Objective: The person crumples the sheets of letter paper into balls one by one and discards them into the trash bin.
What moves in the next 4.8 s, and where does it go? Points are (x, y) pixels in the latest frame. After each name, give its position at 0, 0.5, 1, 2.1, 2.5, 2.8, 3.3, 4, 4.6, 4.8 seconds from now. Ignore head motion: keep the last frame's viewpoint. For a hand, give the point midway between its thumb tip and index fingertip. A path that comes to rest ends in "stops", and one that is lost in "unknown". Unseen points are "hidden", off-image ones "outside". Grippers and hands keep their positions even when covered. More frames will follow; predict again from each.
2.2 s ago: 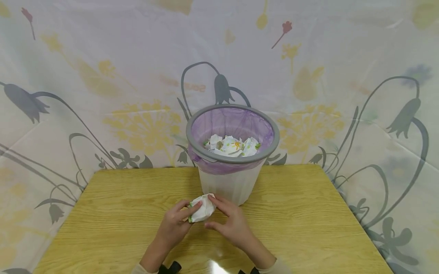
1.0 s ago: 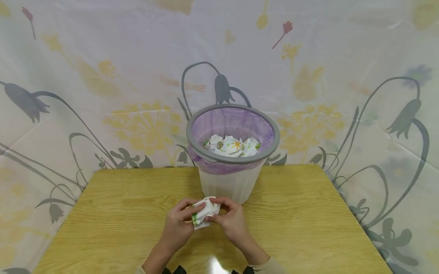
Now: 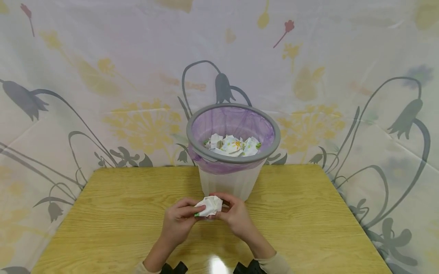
left hand: (207, 210) (207, 207) (207, 200) (208, 203) (210, 205) (210, 206) (213, 204) (217, 211) (211, 208) (211, 205)

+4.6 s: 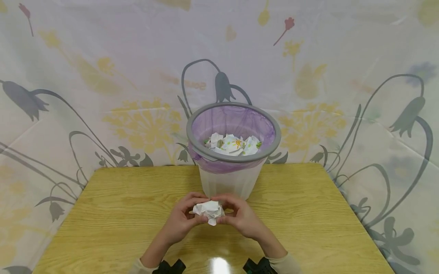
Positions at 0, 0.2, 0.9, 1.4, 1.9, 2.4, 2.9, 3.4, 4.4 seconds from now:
crumpled white letter paper with green print: (209, 211) (210, 210) (209, 207) (211, 204) (209, 205) (209, 203) (207, 203) (202, 203) (175, 187)
left hand: (212, 208) (211, 205) (211, 205) (212, 203) (209, 200) (211, 202) (210, 202) (204, 201) (177, 186)
right hand: (215, 208) (216, 210) (217, 207) (217, 206) (215, 205) (215, 203) (216, 202) (233, 192) (284, 138)

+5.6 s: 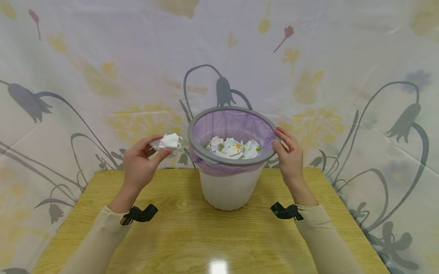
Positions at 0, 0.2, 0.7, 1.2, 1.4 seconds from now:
crumpled white letter paper with green print: (169, 142) (173, 134) (187, 122) (203, 114) hidden
left hand: (170, 144) (174, 136) (188, 122) (207, 113) unknown

